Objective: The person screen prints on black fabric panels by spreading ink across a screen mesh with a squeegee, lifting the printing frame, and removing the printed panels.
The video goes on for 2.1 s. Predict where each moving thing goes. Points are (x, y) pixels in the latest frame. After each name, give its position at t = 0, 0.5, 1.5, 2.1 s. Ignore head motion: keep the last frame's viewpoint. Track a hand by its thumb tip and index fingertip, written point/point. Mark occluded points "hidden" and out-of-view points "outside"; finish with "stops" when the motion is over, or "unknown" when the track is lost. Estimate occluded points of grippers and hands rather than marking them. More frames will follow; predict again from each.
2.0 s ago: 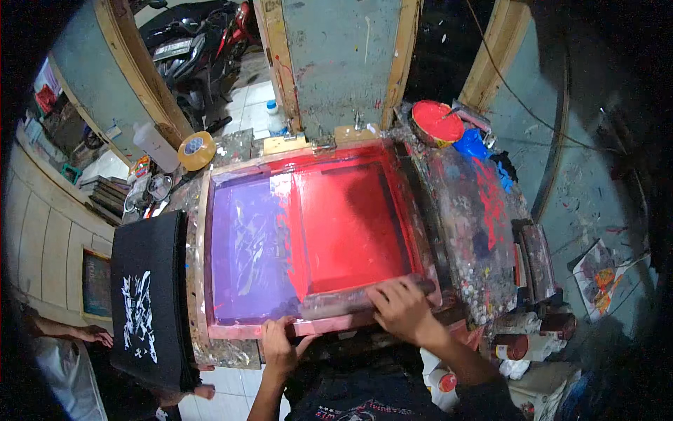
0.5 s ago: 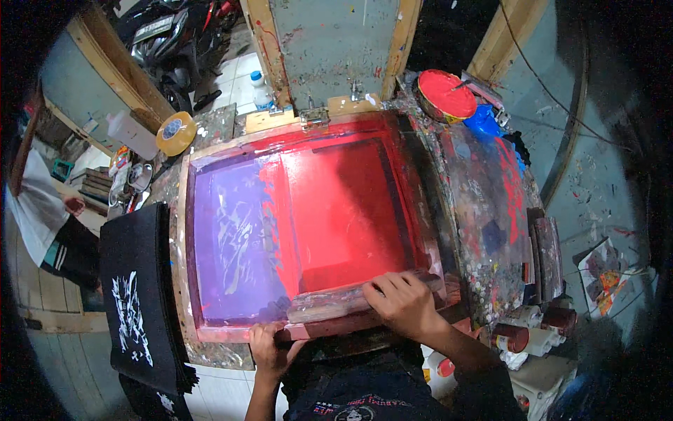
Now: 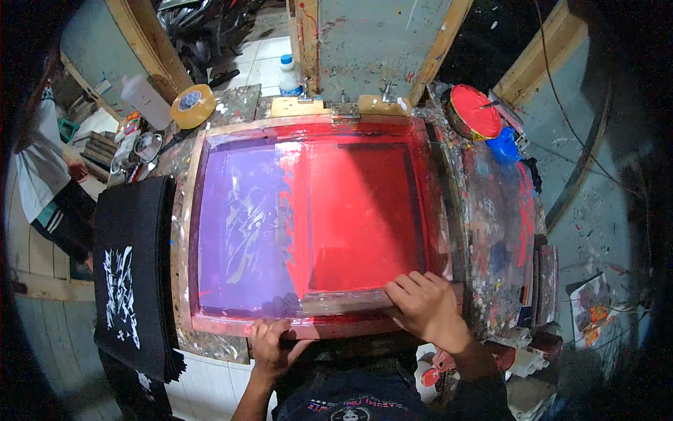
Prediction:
wooden printing screen with purple and red mesh: (310, 219) (307, 223) (313, 226) (305, 240)
ink-stained wooden squeegee: (373, 301) (360, 189) (367, 290) (380, 316)
right hand: (392, 306)/(388, 292) (366, 198)/(378, 185) (385, 295)/(378, 280) (368, 348)/(386, 309)

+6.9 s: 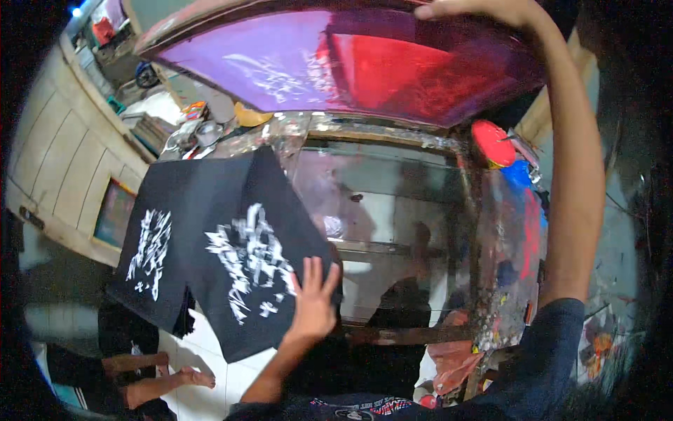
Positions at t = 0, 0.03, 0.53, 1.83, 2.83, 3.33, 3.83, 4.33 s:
wooden printing screen with purple and red mesh: (342, 61) (343, 59) (359, 55) (352, 60) (358, 57) stops
black fabric panel with printed graphic: (258, 258) (271, 256) (383, 234) (389, 223) stops
transparent film sheet with red print: (512, 232) (512, 232) (512, 232) (453, 221) (397, 220) stops
left hand: (326, 303)/(334, 265) (338, 306)/(348, 270) (440, 321)/(453, 285) (399, 285)/(407, 255) (326, 266)/(330, 217) (323, 264)/(326, 215) stops

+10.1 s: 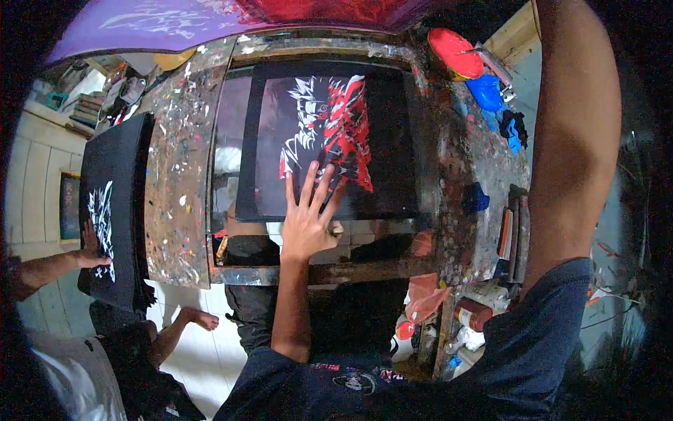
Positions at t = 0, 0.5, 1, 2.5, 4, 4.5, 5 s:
left hand: (333, 222)/(344, 181) (334, 218)/(344, 180) (329, 220)/(338, 182) (260, 195)/(252, 160) (336, 304)/(333, 290) (237, 200)/(228, 171) (261, 205)/(256, 158)

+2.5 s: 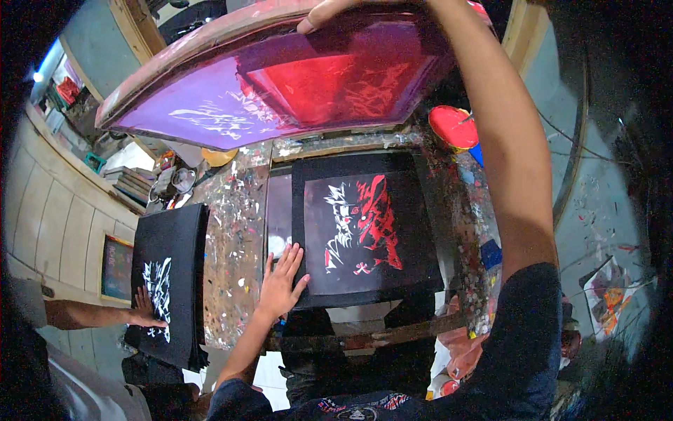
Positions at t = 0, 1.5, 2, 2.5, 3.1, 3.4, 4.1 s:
wooden printing screen with purple and red mesh: (289, 84) hidden (280, 98) (303, 82) (285, 81) stops
left hand: (307, 277)/(299, 249) (378, 367)/(375, 355) (289, 282)/(280, 258) (308, 285)/(302, 246) stops

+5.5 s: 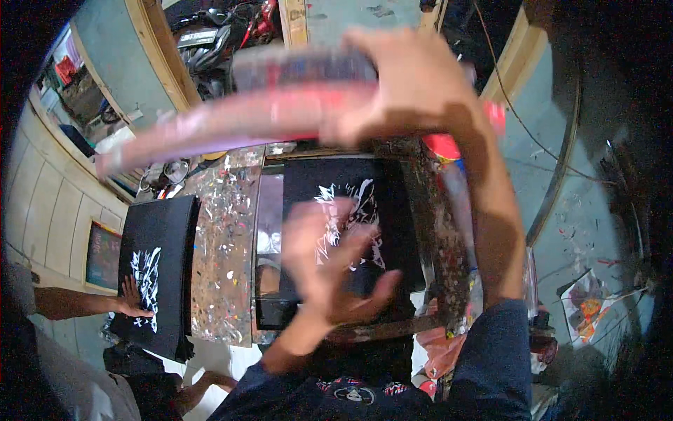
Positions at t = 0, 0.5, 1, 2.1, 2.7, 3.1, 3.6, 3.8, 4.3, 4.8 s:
wooden printing screen with purple and red mesh: (300, 121) (301, 234) (301, 234) (296, 241) (294, 240) (297, 240) (291, 228) (282, 204) (264, 143) (245, 131)
ink-stained wooden squeegee: (321, 69) (346, 307) (345, 289) (333, 159) (344, 283) (349, 307) (342, 266) (319, 165) (310, 78) (312, 47)
black fabric panel with printed graphic: (349, 226) hidden hidden hidden hidden hidden hidden (334, 251) (335, 229) (253, 260)
left hand: (392, 269)/(366, 218) (290, 328)/(268, 305) (294, 327)/(274, 308) (294, 331)/(276, 316) (290, 328)/(274, 312) (296, 325)/(273, 311) (292, 316)/(266, 304) (327, 310)/(320, 286) (314, 296)/(319, 292) (164, 285)/(167, 274)
right hand: (339, 124)/(345, 52) (354, 326)/(352, 305) (348, 296)/(351, 281) (326, 170)/(337, 151) (356, 285)/(352, 274) (352, 320)/(355, 305) (345, 275)/(348, 243) (334, 214)/(342, 142) (332, 147)/(352, 64) (352, 99)/(342, 16)

